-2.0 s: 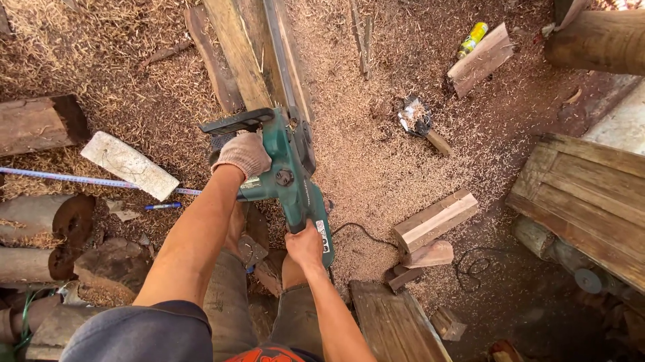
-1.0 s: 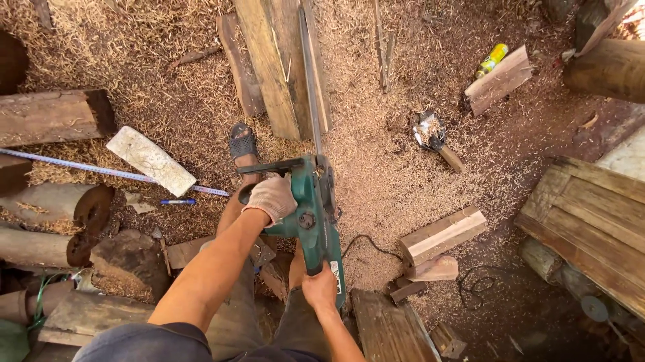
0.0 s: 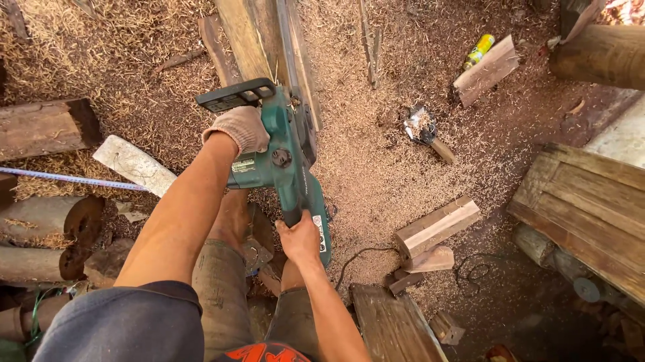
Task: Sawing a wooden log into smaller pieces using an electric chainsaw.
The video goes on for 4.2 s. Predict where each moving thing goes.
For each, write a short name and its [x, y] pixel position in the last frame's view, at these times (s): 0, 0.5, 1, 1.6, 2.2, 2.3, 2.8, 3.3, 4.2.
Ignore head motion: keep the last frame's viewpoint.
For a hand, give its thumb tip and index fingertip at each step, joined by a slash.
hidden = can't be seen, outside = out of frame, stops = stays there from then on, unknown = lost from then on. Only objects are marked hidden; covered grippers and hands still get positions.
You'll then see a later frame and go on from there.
green electric chainsaw: [285, 139] [286, 141] [294, 156] [312, 160] [302, 158] stops
left hand: [260, 145]/[252, 126] [261, 149]/[251, 130] [271, 161]/[265, 147] [304, 178]/[288, 159] [315, 167]/[281, 160] [317, 166]/[284, 152] [316, 169]/[285, 148] [317, 169]/[282, 157] [323, 162]/[285, 155]
right hand: [278, 223]/[296, 221] [282, 223]/[297, 220] [296, 232]/[307, 222] [317, 218]/[325, 211] [312, 213]/[318, 205] [312, 213]/[316, 206] [311, 211]/[317, 205] [310, 210]/[318, 205] [311, 218]/[316, 210]

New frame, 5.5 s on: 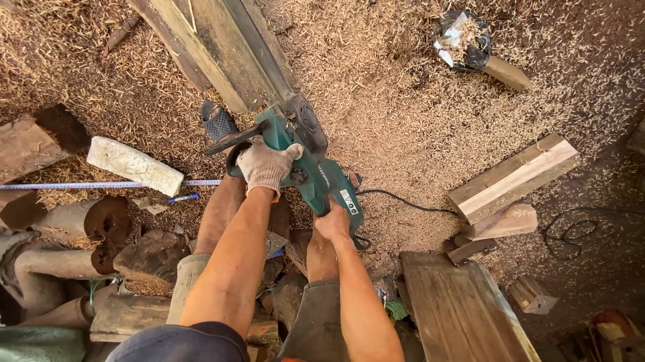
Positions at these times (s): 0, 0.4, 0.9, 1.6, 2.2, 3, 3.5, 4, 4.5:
left hand: [300, 148]/[257, 140] [300, 147]/[256, 142] [303, 145]/[257, 136] [304, 155]/[255, 138] [306, 162]/[256, 133] [308, 162]/[262, 132] [306, 160]/[265, 131] [307, 160]/[266, 133] [308, 158]/[273, 135]
right hand: [317, 211]/[323, 196] [319, 214]/[323, 198] [319, 215]/[323, 201] [320, 214]/[320, 196] [318, 212]/[321, 199] [316, 202]/[319, 190] [316, 198]/[319, 186] [318, 198]/[319, 184] [321, 196]/[320, 180]

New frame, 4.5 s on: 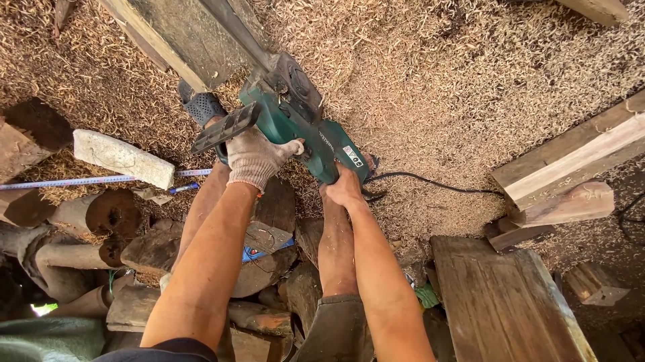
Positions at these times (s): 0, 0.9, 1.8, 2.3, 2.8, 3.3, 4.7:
green electric chainsaw: [284, 112] [284, 109] [284, 107] [294, 125] [309, 170] [308, 211] [229, 149]
left hand: [306, 146]/[265, 119] [306, 145]/[261, 115] [309, 142]/[267, 107] [305, 151]/[254, 116] [301, 208]/[262, 171] [291, 259]/[253, 214] [207, 185]/[177, 145]
right hand: [329, 184]/[328, 165] [329, 182]/[329, 162] [330, 179]/[329, 160] [322, 194]/[337, 178] [324, 256]/[346, 240] [324, 301]/[345, 291] [265, 252]/[293, 237]

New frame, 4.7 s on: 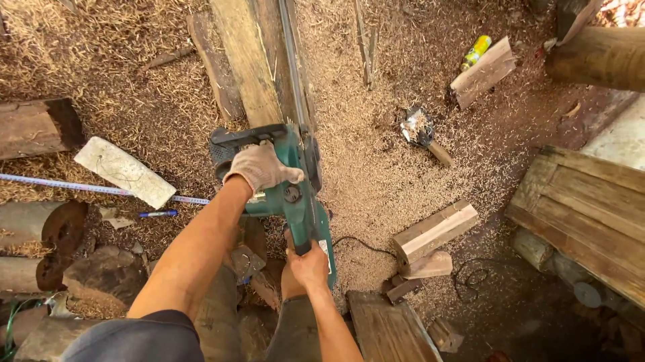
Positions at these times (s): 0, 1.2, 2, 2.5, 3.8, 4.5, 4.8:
green electric chainsaw: [296, 169] [322, 207] [325, 216] [323, 220] [326, 235] [332, 241] [334, 239]
left hand: [301, 180]/[265, 159] [317, 211]/[284, 189] [320, 216]/[283, 195] [317, 223]/[281, 199] [320, 241]/[283, 211] [329, 251]/[292, 223] [330, 254]/[297, 235]
right hand: [289, 250]/[306, 243] [310, 278]/[320, 267] [312, 283]/[321, 272] [311, 288]/[322, 277] [312, 303]/[321, 290] stops

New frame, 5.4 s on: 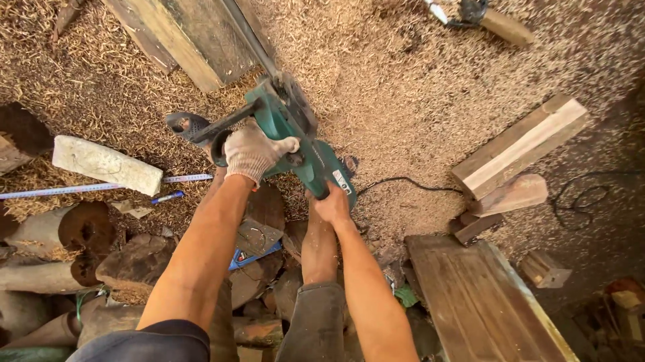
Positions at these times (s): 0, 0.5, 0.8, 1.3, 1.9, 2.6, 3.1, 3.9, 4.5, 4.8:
green electric chainsaw: [284, 123] [279, 119] [280, 119] [328, 115] [305, 105] [289, 123] stops
large squared wooden log: [200, 38] [200, 38] [200, 38] [200, 38] [200, 38] [200, 38] [200, 38] outside outside outside
thin wooden offcut strip: hidden [268, 12] [268, 12] [268, 12] [268, 12] outside outside hidden hidden hidden
left hand: [298, 145]/[247, 124] [296, 138]/[243, 121] [296, 138]/[244, 122] [350, 137]/[314, 121] [310, 169]/[303, 162] [247, 175]/[232, 164] [143, 107]/[133, 112] [204, 3]/[221, 22] outside [179, 20]/[190, 29]
right hand: [307, 191]/[318, 183] [305, 192]/[315, 181] [306, 193]/[314, 182] [362, 195]/[373, 177] [248, 30]/[263, 4] [294, 16]/[298, 25] outside outside outside outside

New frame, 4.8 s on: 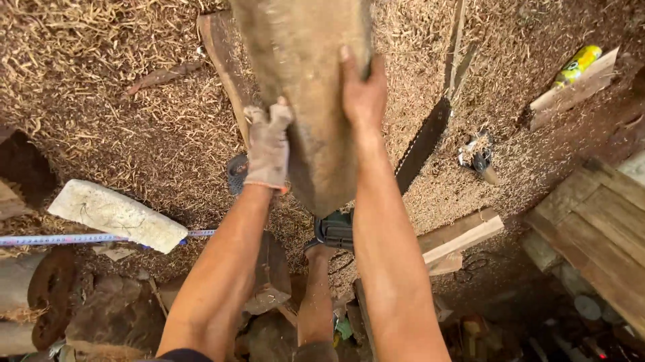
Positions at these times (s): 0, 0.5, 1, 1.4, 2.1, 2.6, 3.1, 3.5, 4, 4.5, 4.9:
green electric chainsaw: [345, 227] [345, 227] [363, 206] [347, 233] [323, 215] [323, 210] [322, 212] [319, 213] [317, 211] [313, 209] [319, 219]
large squared wooden log: [312, 80] [287, 136] stops
left hand: [279, 108]/[278, 110] [309, 203]/[298, 201] [381, 223]/[358, 204] [367, 267]/[347, 264] [346, 253]/[314, 224] [345, 244]/[311, 225] [340, 240]/[305, 215] [336, 236]/[298, 220] [334, 232]/[295, 213] [332, 231]/[296, 216] [335, 239]/[299, 225]
right hand: [341, 54]/[358, 62] [310, 248]/[316, 232] [351, 285]/[358, 276] [345, 291]/[370, 275] [323, 273]/[334, 264] [330, 268]/[335, 257] [326, 272]/[335, 261] [324, 272]/[331, 263] [323, 269]/[331, 259] [320, 263]/[328, 252] [321, 276]/[330, 265]

